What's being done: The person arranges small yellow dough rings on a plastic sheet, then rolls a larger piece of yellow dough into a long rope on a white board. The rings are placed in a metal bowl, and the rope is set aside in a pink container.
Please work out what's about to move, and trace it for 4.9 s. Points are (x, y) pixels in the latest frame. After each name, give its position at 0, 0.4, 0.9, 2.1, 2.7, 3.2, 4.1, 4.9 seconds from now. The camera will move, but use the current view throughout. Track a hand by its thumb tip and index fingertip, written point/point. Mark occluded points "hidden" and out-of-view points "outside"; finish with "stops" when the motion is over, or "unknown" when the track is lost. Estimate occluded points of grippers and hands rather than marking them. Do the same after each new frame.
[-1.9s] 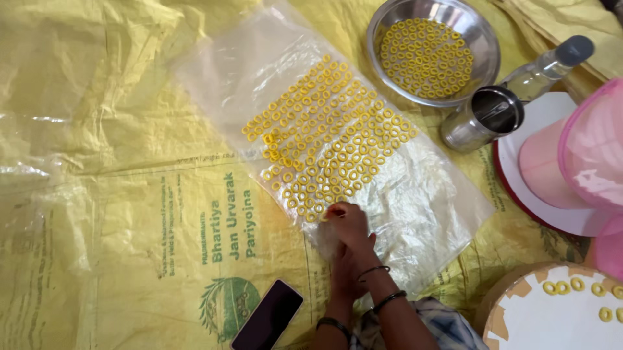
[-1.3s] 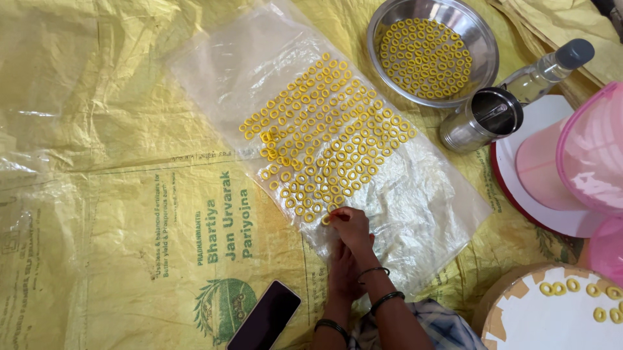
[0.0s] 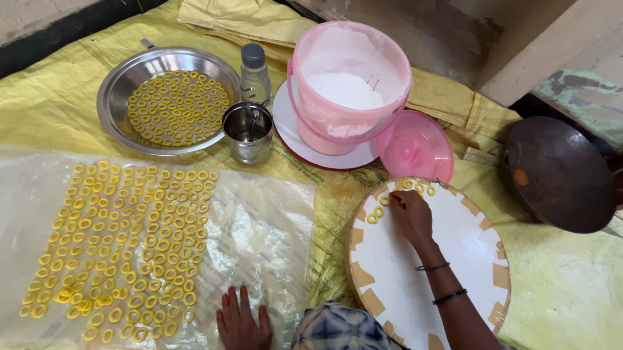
small yellow dough ring: (385, 200) (382, 193) (187, 336) (188, 331) hidden hidden (196, 334) (196, 334)
small yellow dough ring: (401, 204) (401, 204) (401, 204) (401, 204) (401, 204) (415, 206) (262, 207) (231, 175)
right hand: (394, 201)/(395, 195) (385, 192)/(386, 186) (192, 336)/(190, 334) (193, 323)/(188, 321) (292, 242)/(289, 233) (419, 207)/(422, 207) (268, 204)/(267, 204) (241, 175)/(241, 171)

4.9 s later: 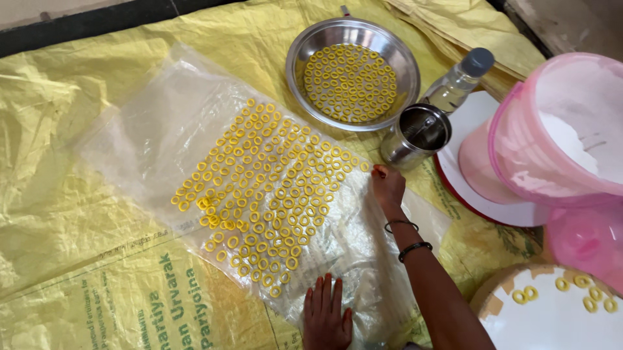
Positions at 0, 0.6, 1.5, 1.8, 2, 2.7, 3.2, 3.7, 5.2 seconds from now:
small yellow dough ring: (590, 304) (590, 304) (570, 313) (433, 216) (371, 188) (364, 185) stops
small yellow dough ring: (581, 281) (581, 281) (581, 281) (581, 281) (581, 281) (581, 281) (581, 281) (588, 299) (359, 193)
left hand: (349, 310)/(337, 280) (347, 310)/(339, 281) (358, 282)/(350, 256) (362, 282)/(352, 255) (361, 280)/(352, 253) (363, 280)/(354, 253) (361, 283)/(355, 256) (358, 282)/(352, 256) (366, 283)/(358, 255)
right hand: (373, 171)/(375, 167) (530, 310)/(530, 302) (576, 308)/(576, 307) (435, 212)/(432, 209) (375, 187)/(373, 187) (369, 182)/(370, 179) (545, 276)/(550, 270) (595, 303)/(599, 297) (382, 210)/(381, 204)

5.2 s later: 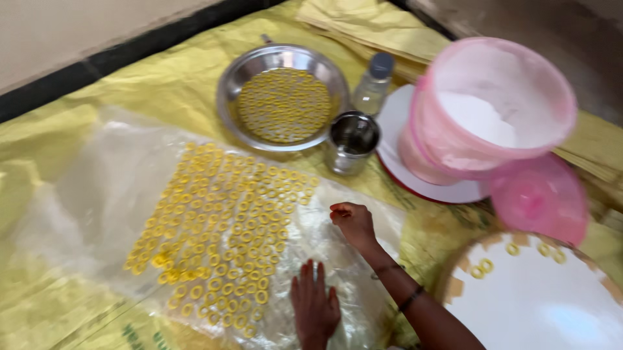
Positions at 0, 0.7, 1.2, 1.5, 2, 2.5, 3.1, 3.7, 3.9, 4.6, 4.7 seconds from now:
small yellow dough ring: (545, 250) (545, 250) (500, 230) (351, 210) (302, 212) stops
small yellow dough ring: (513, 249) (513, 249) (513, 249) (513, 249) (513, 249) (513, 249) (500, 245) (489, 241) (397, 223) (299, 223) (298, 223)
right hand: (333, 213)/(332, 207) (565, 265)/(569, 258) (502, 231)/(504, 227) (356, 212)/(355, 208) (307, 209)/(309, 206) (314, 216)/(312, 210) (485, 240)/(485, 231) (489, 241)/(492, 234) (400, 225)/(399, 218) (303, 223)/(306, 219) (303, 223)/(305, 219)

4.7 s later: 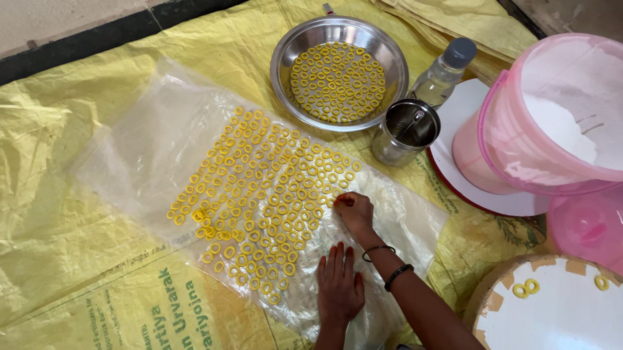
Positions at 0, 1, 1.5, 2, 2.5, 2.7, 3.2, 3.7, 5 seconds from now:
small yellow dough ring: (602, 282) (589, 282) (579, 273) (349, 221) (325, 214) stops
small yellow dough ring: (531, 286) (531, 286) (531, 286) (531, 286) (531, 286) (531, 286) (528, 287) (525, 287) (320, 228)
right hand: (335, 203)/(337, 200) (596, 278)/(603, 274) (587, 275)/(590, 273) (352, 220)/(351, 218) (332, 214)/(331, 209) (343, 215)/(341, 208) (530, 269)/(532, 260) (531, 285)/(533, 278) (338, 226)/(337, 220)

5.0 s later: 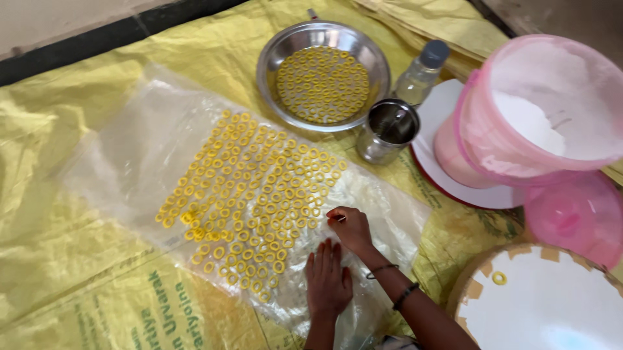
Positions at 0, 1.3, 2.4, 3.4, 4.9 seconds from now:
round white board with taped edge: (545, 313) (545, 313) (545, 313) (545, 313) (500, 319)
small yellow dough ring: (499, 278) (405, 247) (306, 232) hidden hidden
left hand: (345, 269)/(335, 244) (344, 268)/(334, 244) (341, 270)/(332, 245) (350, 262)/(339, 237) (576, 259)/(553, 245)
right hand: (330, 221)/(328, 215) (413, 245)/(413, 241) (356, 239)/(358, 237) outside outside

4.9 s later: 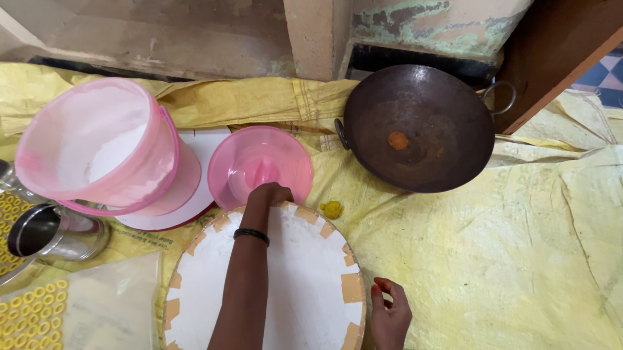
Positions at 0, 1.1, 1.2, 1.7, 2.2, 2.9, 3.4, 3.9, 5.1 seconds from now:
round white board with taped edge: (265, 290) (267, 309) (264, 306) (269, 303) (277, 307) (416, 325) (459, 290) (444, 276) (450, 305)
left hand: (290, 194)/(281, 194) (205, 288)/(170, 278) (190, 298)/(156, 296) (175, 307)/(193, 321) (170, 317)/(182, 315) (301, 279)/(307, 294) (354, 247)/(359, 259) (379, 279)/(350, 263) (287, 272)/(269, 257)
right hand: (376, 286)/(377, 280) (362, 274)/(354, 275) (359, 278)/(352, 279) (349, 286)/(350, 277) (366, 291)/(367, 277) (532, 342)/(506, 330) outside/(538, 336) (501, 320)/(501, 320) (322, 298)/(319, 290)

